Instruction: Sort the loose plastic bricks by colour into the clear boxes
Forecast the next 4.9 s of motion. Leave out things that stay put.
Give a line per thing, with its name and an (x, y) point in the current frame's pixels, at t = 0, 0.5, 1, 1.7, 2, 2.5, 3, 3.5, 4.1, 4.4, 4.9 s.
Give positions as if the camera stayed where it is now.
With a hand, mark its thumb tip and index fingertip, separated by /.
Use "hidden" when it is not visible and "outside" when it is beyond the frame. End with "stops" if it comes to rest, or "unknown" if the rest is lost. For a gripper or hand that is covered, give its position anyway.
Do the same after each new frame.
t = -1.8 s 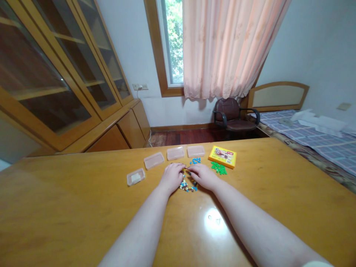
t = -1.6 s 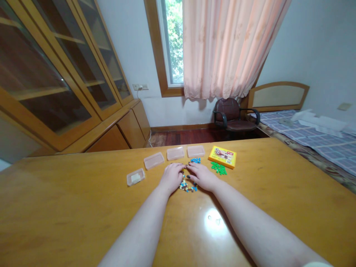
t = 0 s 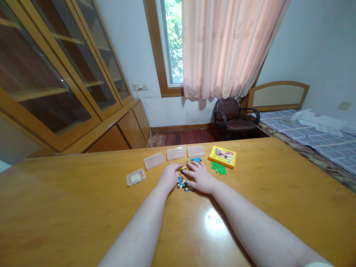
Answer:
left hand: (176, 172)/(183, 166) (177, 172)/(184, 165) (180, 176)/(188, 167) (182, 177)/(188, 168) (178, 172)/(183, 165) (184, 176)/(190, 171) (187, 185)/(196, 186) (186, 185)/(193, 184) (185, 181)/(193, 181) (184, 179)/(190, 180) (186, 183)/(193, 184)
right hand: (186, 183)/(182, 172) (187, 178)/(184, 173) (193, 169)/(190, 170) (194, 170)/(192, 168) (195, 170)/(191, 168) (191, 172)/(193, 178) (192, 170)/(196, 179) (193, 168)/(194, 176) (193, 170)/(196, 178) (192, 174)/(195, 182) (195, 166)/(198, 174)

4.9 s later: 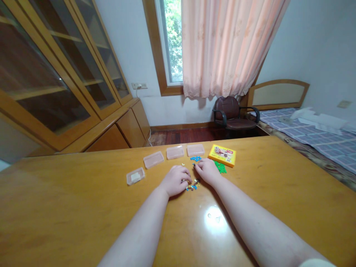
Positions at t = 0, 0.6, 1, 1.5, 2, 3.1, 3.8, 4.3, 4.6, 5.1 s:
left hand: (186, 181)/(193, 183) (188, 186)/(194, 189) (191, 182)/(192, 183) (189, 176)/(187, 177) (182, 170)/(184, 168) (192, 182)/(191, 181) (186, 174)/(191, 172) (182, 170)/(185, 167) (183, 169)/(185, 163) (186, 171)/(190, 166)
right hand: (195, 165)/(197, 172) (193, 172)/(196, 179) (193, 172)/(196, 178) (193, 170)/(196, 176) (189, 183)/(196, 186) (193, 168)/(196, 174) (194, 168)/(196, 177) (195, 167)/(195, 171) (190, 174)/(188, 176) (191, 174)/(191, 181)

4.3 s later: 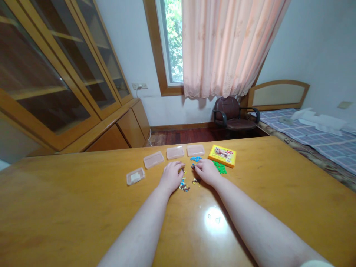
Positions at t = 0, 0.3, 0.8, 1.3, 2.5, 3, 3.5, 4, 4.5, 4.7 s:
pile of small mixed-colour plastic bricks: (185, 184) (185, 184) (185, 184) (185, 184) (183, 189) (180, 189) (188, 190) stops
left hand: (182, 170)/(185, 167) (183, 169)/(185, 163) (186, 171)/(190, 166) (190, 177)/(193, 166) (175, 161)/(180, 165) (176, 161)/(180, 165) (176, 161)/(180, 165) (176, 161)/(180, 165) (180, 163)/(183, 167) (179, 163)/(183, 167)
right hand: (195, 167)/(195, 171) (190, 174)/(188, 176) (191, 174)/(191, 181) (196, 164)/(195, 170) (181, 200)/(172, 186) (174, 195)/(178, 177) (186, 173)/(181, 171) (192, 164)/(187, 165) (190, 167)/(189, 173) (190, 166)/(190, 173)

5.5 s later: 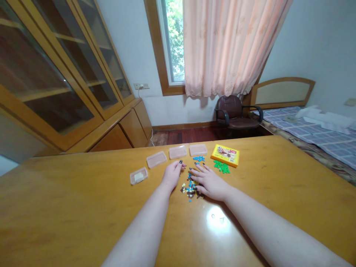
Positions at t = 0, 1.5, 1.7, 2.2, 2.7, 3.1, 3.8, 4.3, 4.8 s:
left hand: (181, 163)/(185, 166) (188, 175)/(185, 183) (189, 178)/(185, 186) (188, 176)/(186, 184) (190, 178)/(185, 186) (189, 176)/(189, 178) (184, 174)/(188, 178) (187, 175)/(193, 177) (185, 173)/(191, 175)
right hand: (195, 188)/(189, 179) (196, 177)/(193, 168) (198, 175)/(194, 170) (197, 180)/(191, 175) (198, 176)/(194, 174) (201, 172)/(196, 169) (198, 175)/(193, 174) (198, 177)/(195, 180) (198, 174)/(193, 172)

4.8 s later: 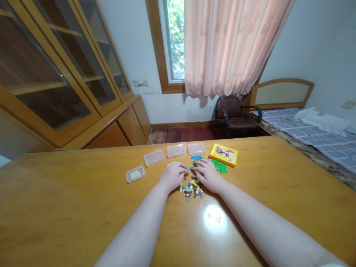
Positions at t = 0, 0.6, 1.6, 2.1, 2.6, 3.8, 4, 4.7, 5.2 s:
left hand: (183, 172)/(189, 174) (184, 175)/(192, 168) (184, 173)/(190, 176) (184, 177)/(189, 183) (184, 177)/(188, 184) (180, 171)/(186, 172) (180, 171)/(186, 173) (188, 176)/(192, 166) (185, 172)/(190, 163)
right hand: (196, 174)/(191, 171) (196, 175)/(191, 172) (194, 178)/(193, 182) (194, 180)/(195, 185) (193, 182)/(194, 185) (193, 181)/(189, 176) (193, 177)/(192, 168) (194, 173)/(191, 172) (195, 173)/(191, 169)

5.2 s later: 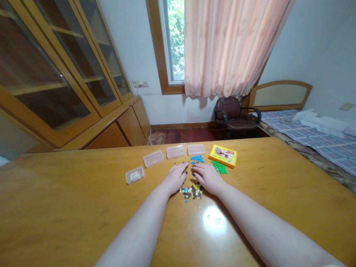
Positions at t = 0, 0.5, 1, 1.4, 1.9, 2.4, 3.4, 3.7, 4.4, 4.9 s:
pile of small mixed-colour plastic bricks: (191, 191) (187, 192) (191, 187) (193, 184) (192, 185) (193, 184) stops
left hand: (185, 173)/(190, 164) (179, 171)/(184, 171) (176, 166)/(181, 165) (178, 170)/(185, 167) (180, 174)/(187, 176) (175, 169)/(181, 167) (180, 174)/(187, 176) (180, 174)/(187, 178) (182, 174)/(191, 172) (184, 175)/(191, 174)
right hand: (194, 174)/(191, 170) (189, 200)/(179, 192) (180, 207)/(177, 184) (198, 167)/(192, 166) (192, 178)/(190, 181) (182, 195)/(179, 177) (201, 174)/(197, 178) (198, 175)/(191, 175) (198, 172)/(196, 175) (196, 174)/(193, 172)

